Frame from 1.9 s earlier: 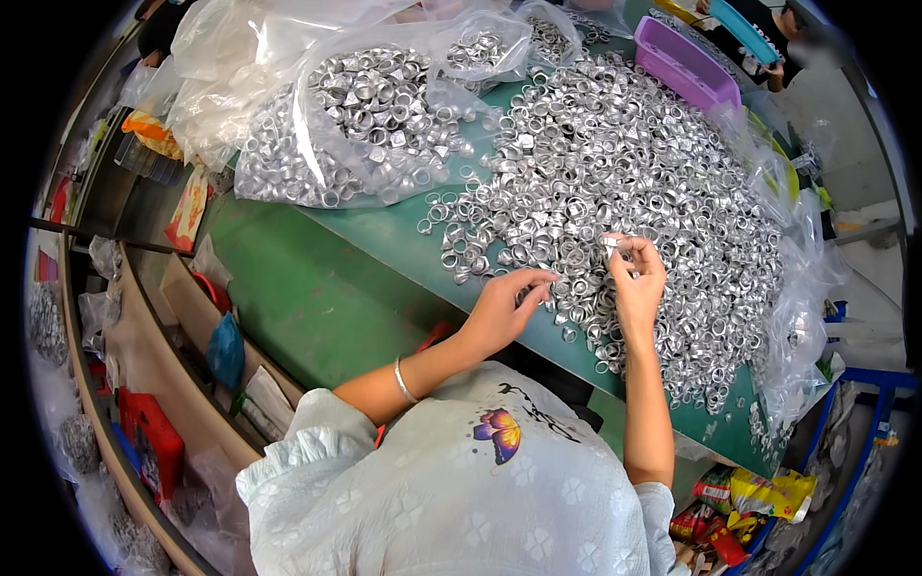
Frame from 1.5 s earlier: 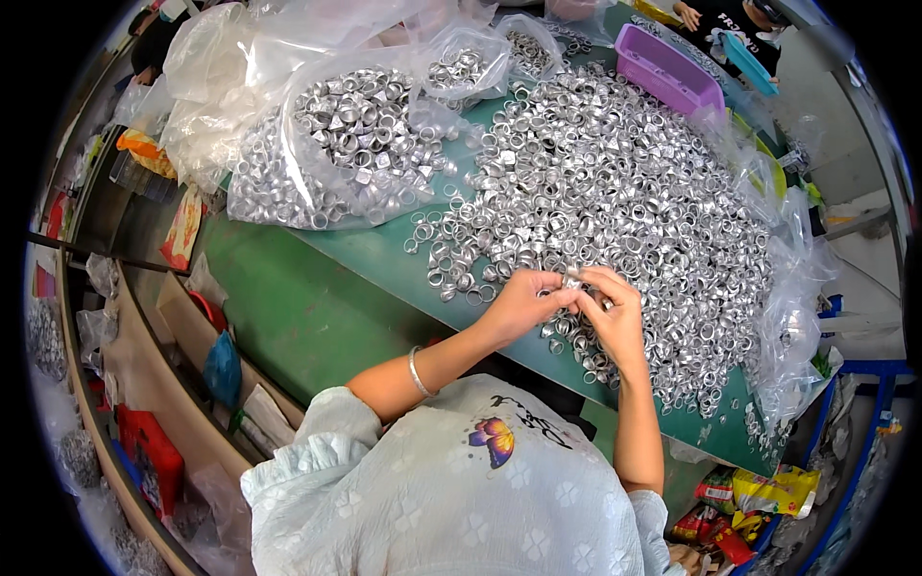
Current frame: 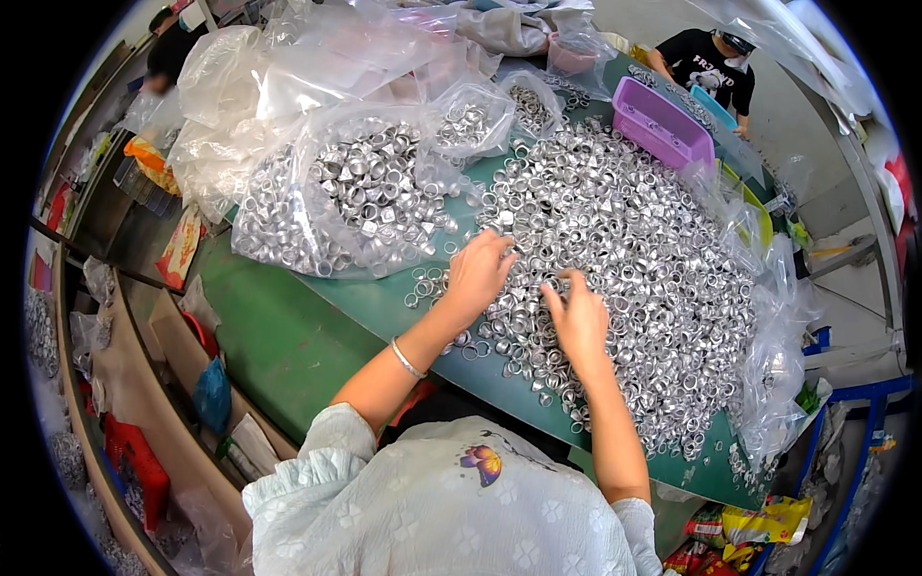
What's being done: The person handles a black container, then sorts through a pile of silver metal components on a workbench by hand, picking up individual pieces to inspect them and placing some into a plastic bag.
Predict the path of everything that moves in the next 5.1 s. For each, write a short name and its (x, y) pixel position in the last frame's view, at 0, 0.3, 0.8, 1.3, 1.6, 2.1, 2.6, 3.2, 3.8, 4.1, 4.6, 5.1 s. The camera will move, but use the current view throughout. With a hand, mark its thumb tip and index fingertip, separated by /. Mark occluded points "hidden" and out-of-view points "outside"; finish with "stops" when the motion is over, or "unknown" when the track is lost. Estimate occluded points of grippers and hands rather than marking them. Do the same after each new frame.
handful of silver metal rings: hidden hidden (612, 319) (577, 346) (555, 362) (575, 342) (611, 327) (697, 397) (681, 403) (694, 419) (739, 395) hidden
left hand: (511, 257)/(509, 245) (511, 266)/(508, 256) (506, 320)/(507, 311) (551, 345)/(572, 350) (556, 338)/(566, 349) (592, 321)/(604, 321) (631, 326)/(637, 314) (518, 328)/(536, 330) (455, 348)/(471, 347) (457, 350)/(471, 347) (460, 351)/(475, 349) (462, 354)/(477, 352)
right hand: (552, 286)/(566, 280) (585, 282)/(580, 293) (626, 310)/(613, 310) (550, 360)/(551, 350) (622, 345)/(618, 339) (658, 257)/(664, 251) (665, 327)/(653, 304) (713, 383)/(715, 373) (697, 390)/(696, 383) (712, 399)/(711, 396) (759, 379)/(755, 375) (750, 326)/(749, 325)

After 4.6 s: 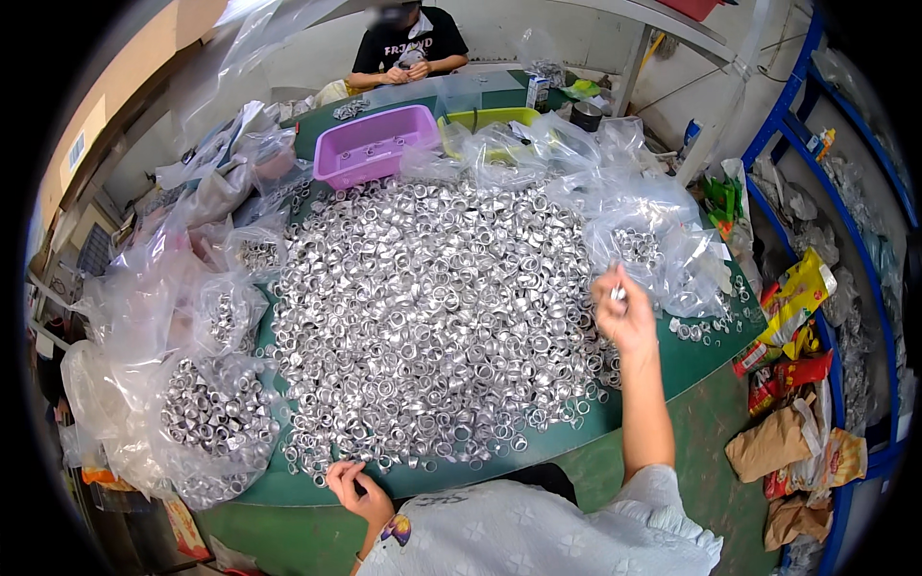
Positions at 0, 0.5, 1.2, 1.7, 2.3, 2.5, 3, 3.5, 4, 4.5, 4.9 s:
handful of silver metal rings: hidden hidden hidden hidden hidden hidden hidden hidden hidden (535, 358) (579, 343)
left hand: (356, 473)/(361, 466) (361, 473)/(366, 466) (369, 471)/(373, 463) (379, 457)/(380, 447) (405, 387)/(406, 372) (383, 396)/(384, 386) (428, 416)/(433, 407) (439, 403)/(438, 384) (430, 401)/(441, 386) (435, 414)/(452, 383) (451, 394)/(447, 376)
right hand: (624, 262)/(616, 263) (587, 217)/(587, 217) (587, 177)/(594, 175) (523, 354)/(522, 344) (458, 427)/(451, 393) (438, 430)/(437, 396) (445, 454)/(432, 431) (500, 374)/(502, 369) (482, 369)/(484, 362) (538, 356)/(530, 343) (561, 340)/(560, 337)

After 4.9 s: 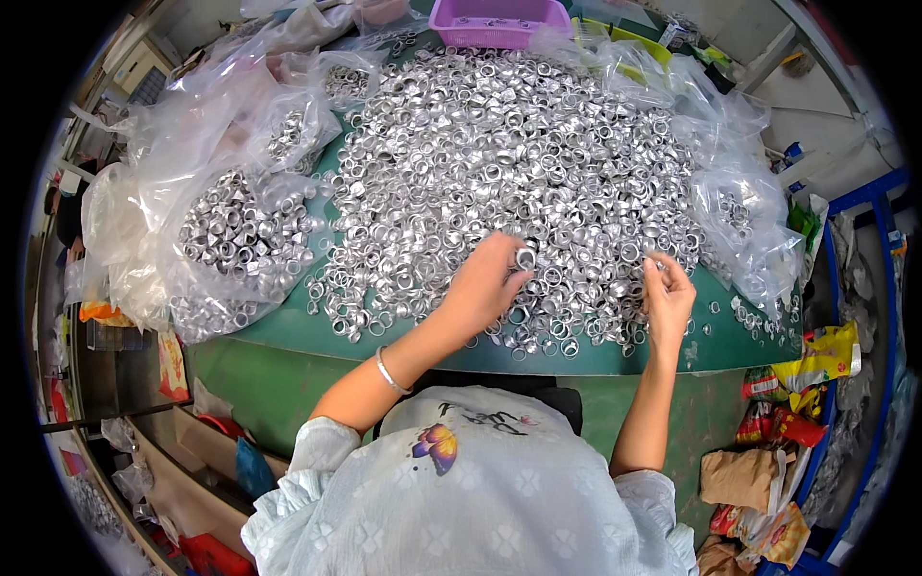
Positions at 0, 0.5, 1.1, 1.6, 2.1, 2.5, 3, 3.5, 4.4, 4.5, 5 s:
handful of silver metal rings: (660, 271) (663, 283) (666, 263) (669, 246) (621, 217) (584, 287) (571, 281) (552, 304) (519, 297) (481, 285) hidden
left hand: (521, 270)/(524, 250) (524, 278)/(534, 286) (585, 235)/(572, 243) (553, 221)/(559, 246) (559, 239)/(574, 244) (565, 248)/(594, 270) (553, 247)/(583, 255) (539, 262)/(566, 268) (503, 263)/(523, 249) (469, 254)/(484, 240) (212, 211)/(198, 202)
right hand: (644, 260)/(643, 258) (662, 270)/(659, 250) (614, 235)/(618, 226) (682, 224)/(669, 204) (614, 228)/(624, 207) (585, 270)/(586, 249) (547, 298)/(580, 258) (608, 292)/(626, 272) (586, 296)/(585, 261) (588, 294)/(588, 264) (571, 312)/(564, 299)

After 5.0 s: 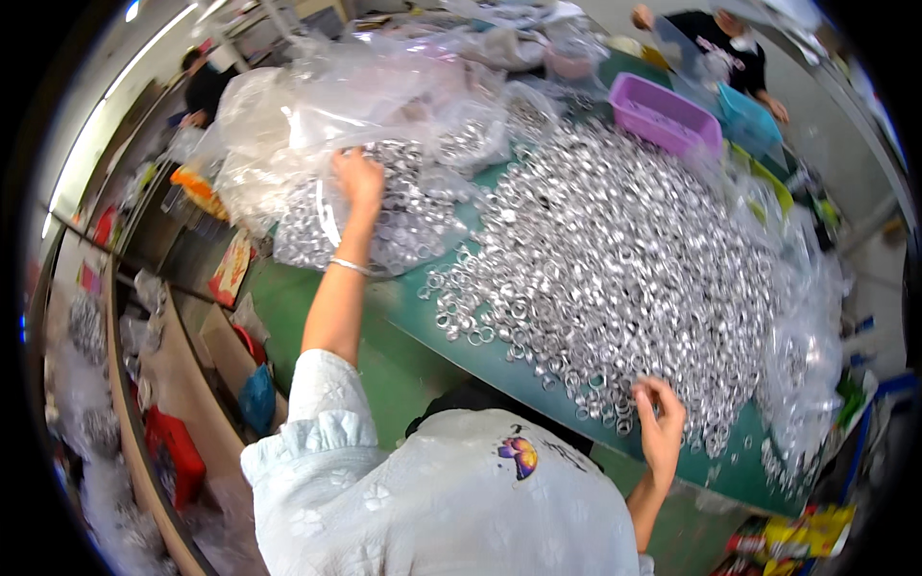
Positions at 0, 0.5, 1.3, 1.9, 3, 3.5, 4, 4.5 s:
handful of silver metal rings: hidden hidden hidden hidden hidden (660, 276) (657, 290) (700, 321)
left hand: (368, 163)/(359, 148) (584, 279)/(599, 259) (635, 252)/(652, 233) (608, 256)/(633, 246) (601, 250)/(635, 215) (648, 291)/(651, 271) (646, 290)/(654, 279) (612, 242)/(620, 236)
right hand: (640, 396)/(639, 383) (655, 322)/(662, 300) (686, 266)/(685, 248) (672, 294)/(667, 287) (676, 264)/(676, 261) (669, 276)/(669, 273) (654, 297)/(660, 279) (711, 296)/(698, 300)

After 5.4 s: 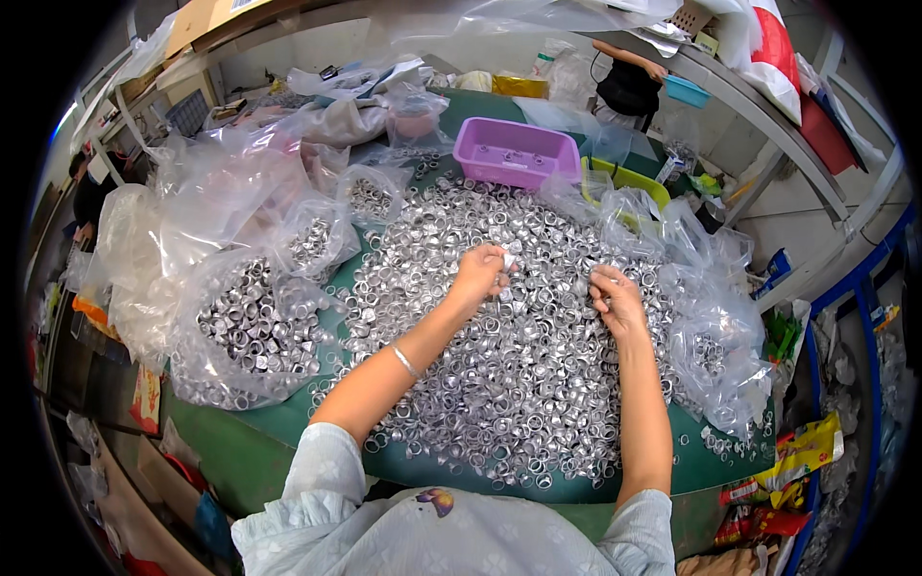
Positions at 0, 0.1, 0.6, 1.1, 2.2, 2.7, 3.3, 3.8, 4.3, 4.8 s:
handful of silver metal rings: (601, 289) (600, 287) (579, 278) (629, 296) (606, 321) (523, 345) (490, 396) (488, 408) (476, 386) hidden
left hand: (501, 263)/(509, 257) (501, 268)/(510, 257) (525, 268)/(533, 264) (502, 236)/(505, 249) (508, 292)/(508, 285) (525, 348)/(520, 348) (493, 362)/(521, 370) (488, 389)/(509, 375) (461, 360)/(485, 354) (231, 284)/(215, 275)
right hand: (594, 274)/(593, 268) (583, 287)/(585, 275) (575, 283)/(581, 273) (637, 278)/(623, 268) (614, 296)/(601, 294) (529, 321)/(522, 329) (499, 399)/(503, 374) (530, 360)/(534, 354) (523, 382)/(521, 369) (514, 399)/(512, 392)

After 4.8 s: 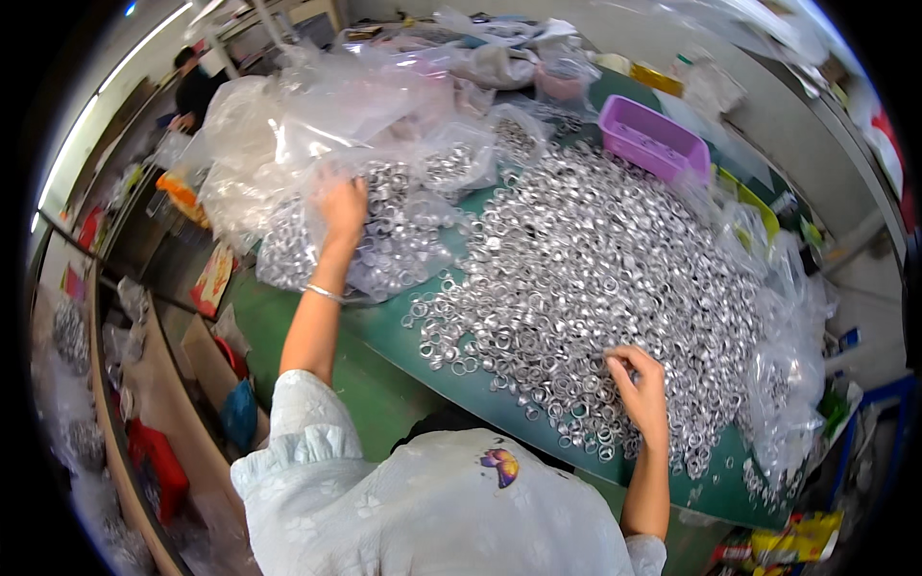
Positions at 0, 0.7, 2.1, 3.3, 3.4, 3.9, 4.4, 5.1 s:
handful of silver metal rings: hidden hidden (655, 271) (667, 299) (651, 317) (573, 399) (556, 404) hidden
left hand: (359, 180)/(343, 168) (525, 244)/(529, 223) (605, 233)/(612, 228) (612, 255)/(622, 258) (603, 299)/(618, 300) (574, 396)/(591, 384) (550, 366)/(570, 387) (429, 344)/(438, 340)
right hand: (613, 362)/(613, 355) (629, 261)/(640, 257) (658, 275)/(658, 272) (674, 277)/(662, 270) (656, 291)/(646, 291) (554, 402)/(565, 379) (555, 406)/(574, 367) (515, 298)/(516, 296)

